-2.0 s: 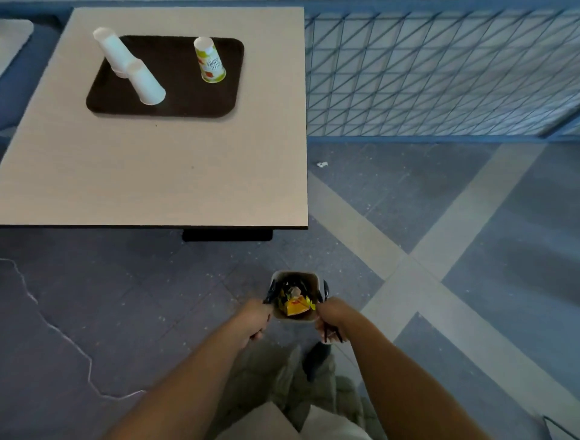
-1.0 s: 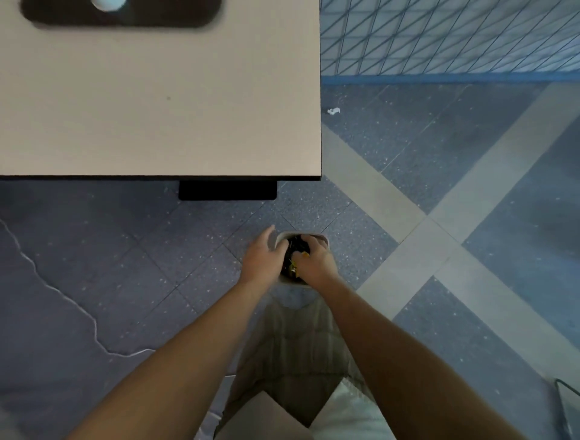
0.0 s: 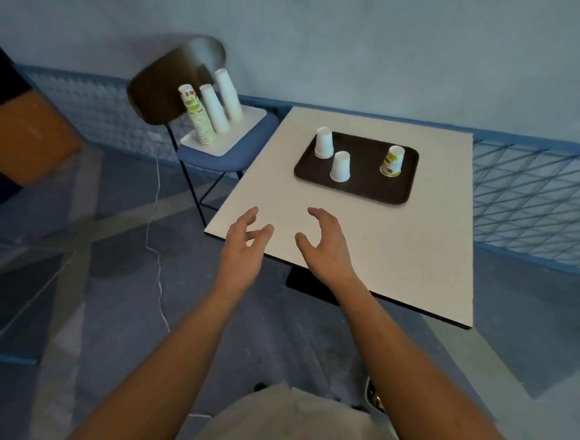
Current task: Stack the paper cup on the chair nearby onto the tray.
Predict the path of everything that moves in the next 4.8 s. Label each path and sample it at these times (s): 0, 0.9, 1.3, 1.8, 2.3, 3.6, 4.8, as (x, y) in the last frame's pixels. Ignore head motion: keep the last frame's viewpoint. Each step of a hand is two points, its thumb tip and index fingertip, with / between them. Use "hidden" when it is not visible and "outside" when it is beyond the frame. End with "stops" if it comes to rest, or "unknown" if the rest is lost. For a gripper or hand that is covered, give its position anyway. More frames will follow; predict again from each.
tall stack of white paper cups: (229, 94) (229, 94) (229, 94) (229, 94) (232, 96) (264, 106) (278, 120)
left hand: (268, 225)/(258, 207) (206, 103)/(199, 93) (194, 68)/(188, 59) (206, 48)/(209, 40) (222, 74)/(227, 69) (262, 86)/(268, 83) (279, 129)/(278, 114)
right hand: (300, 234)/(310, 210) (230, 119)/(238, 104) (216, 97)/(224, 85) (226, 102)/(241, 95) (229, 110)/(245, 104) (246, 117)/(257, 112) (282, 123)/(296, 109)

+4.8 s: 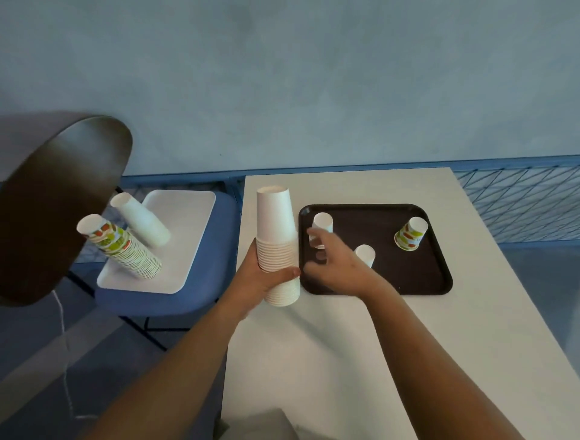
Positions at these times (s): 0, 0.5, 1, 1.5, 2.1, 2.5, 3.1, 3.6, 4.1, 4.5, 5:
tall stack of white paper cups: (278, 245) (290, 232) (285, 228) (282, 234) (282, 226) (279, 227) (291, 228) (293, 233) (293, 248) (292, 235) (286, 233)
small bunch of white paper cups: hidden hidden hidden (287, 186) (344, 169) (318, 212) hidden hidden (320, 229) (320, 229) hidden
small bunch of white paper cups: hidden hidden hidden hidden hidden hidden hidden hidden (316, 191) (347, 190) (321, 214)
left hand: (301, 276)/(280, 240) (311, 257)/(287, 226) (305, 255)/(283, 223) (301, 252)/(280, 218) (299, 246)/(279, 219) (294, 247)/(275, 218) (308, 251)/(290, 224) (313, 257)/(291, 228) (314, 260)/(293, 230) (311, 251)/(290, 225) (301, 249)/(284, 223)
right hand: (304, 267)/(308, 231) (278, 206)/(302, 193) (277, 210)/(294, 190) (279, 198)/(296, 182) (340, 166)/(349, 173) (311, 218)/(326, 209) (288, 208)/(299, 195) (286, 215)/(302, 202) (309, 187)/(324, 187) (345, 176)/(346, 184) (311, 212)/(328, 205)

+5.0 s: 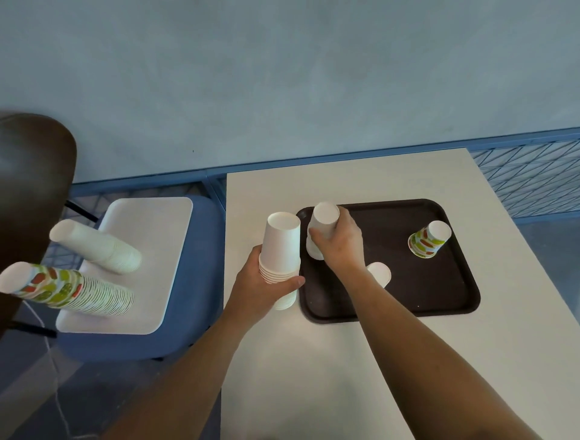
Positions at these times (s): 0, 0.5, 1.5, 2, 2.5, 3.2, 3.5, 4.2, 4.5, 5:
tall stack of white paper cups: (281, 259) (289, 266) (302, 301) (302, 313) (293, 284) (281, 261) (283, 263) (301, 288) (306, 293) (309, 307)
small bunch of white paper cups: (323, 227) (327, 246) (327, 246) (327, 246) (327, 246) hidden hidden hidden hidden hidden
small bunch of white paper cups: hidden hidden hidden (318, 277) (350, 225) (325, 225) (325, 228) (341, 251) stops
left hand: (302, 281)/(277, 247) (313, 292)/(284, 254) (331, 331)/(296, 287) (335, 330)/(299, 284) (320, 310)/(288, 266) (301, 280)/(277, 251) (304, 282)/(278, 252) (333, 322)/(295, 268) (329, 328)/(295, 277) (336, 327)/(305, 280)
right hand: (310, 228)/(330, 215) (335, 237)/(336, 209) (291, 294)/(310, 258) (301, 280)/(321, 251) (342, 213)/(348, 212) (314, 229)/(337, 207) (316, 236)/(345, 207) (293, 285)/(310, 262) (299, 291)/(313, 265) (315, 278)/(332, 264)

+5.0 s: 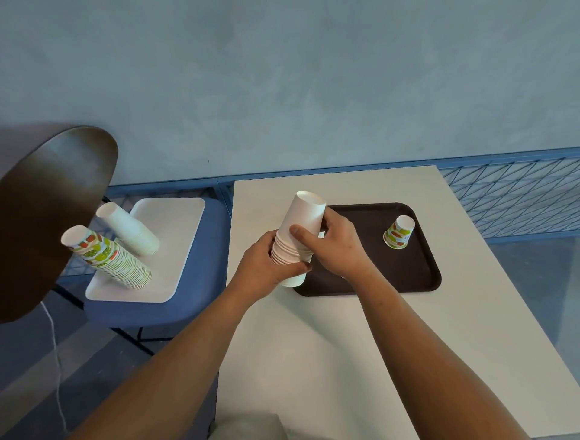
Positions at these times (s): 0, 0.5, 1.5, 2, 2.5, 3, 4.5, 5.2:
tall stack of white paper cups: (291, 252) (281, 241) (283, 232) (290, 240) (288, 259) (286, 248) (292, 228) (290, 251)
small bunch of white paper cups: (302, 220) (340, 185) (312, 204) (312, 204) hidden hidden hidden hidden
small bunch of white paper cups: hidden hidden hidden hidden (299, 227) (332, 195) (313, 201) (313, 201)
left hand: (310, 266)/(290, 238) (299, 258)/(278, 236) (299, 246)/(282, 228) (309, 265)/(286, 231) (310, 271)/(288, 237) (302, 268)/(283, 243) (306, 254)/(291, 226) (310, 263)/(292, 236)
right hand: (295, 226)/(309, 223) (332, 182)/(342, 186) (297, 218)/(299, 206) (284, 239)/(297, 228) (291, 237)/(306, 232) (323, 193)/(325, 199) (281, 228)/(298, 216) (296, 216)/(312, 208)

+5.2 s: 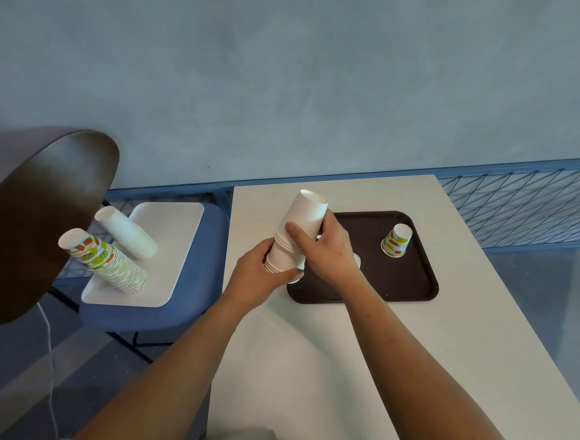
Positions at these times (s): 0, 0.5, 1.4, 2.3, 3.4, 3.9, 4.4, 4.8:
tall stack of white paper cups: (285, 258) (278, 241) (279, 217) (311, 202) stops
small bunch of white paper cups: (302, 220) (345, 204) (309, 207) hidden hidden hidden hidden hidden
left hand: (304, 270)/(288, 243) (292, 257)/(274, 233) (293, 230)/(274, 208) (324, 216)/(306, 195) (306, 217)/(279, 183) (199, 256)/(181, 238) (57, 229)/(55, 219) (61, 188)/(78, 195)
right hand: (290, 223)/(308, 216) (334, 193)/(350, 198) (313, 216)/(331, 196) (346, 268)/(346, 247) (333, 250)/(331, 233) (239, 272)/(234, 253) (161, 259)/(163, 236) (121, 248)/(140, 218)

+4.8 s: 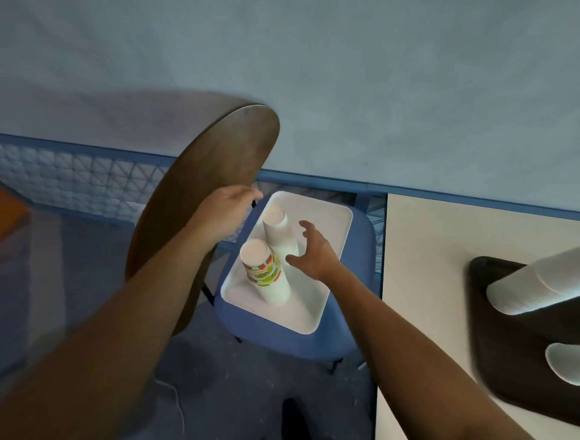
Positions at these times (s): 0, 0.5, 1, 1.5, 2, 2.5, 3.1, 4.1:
tall stack of white paper cups: (282, 232) (283, 230) (333, 223) (519, 339) outside outside outside outside
left hand: (254, 188)/(263, 196) (272, 201)/(272, 204) (334, 197)/(329, 180) outside/(538, 336) outside outside outside outside
right hand: (283, 260)/(301, 224) (273, 255)/(290, 230) (319, 249)/(339, 222) (520, 413)/(514, 359) outside outside outside outside

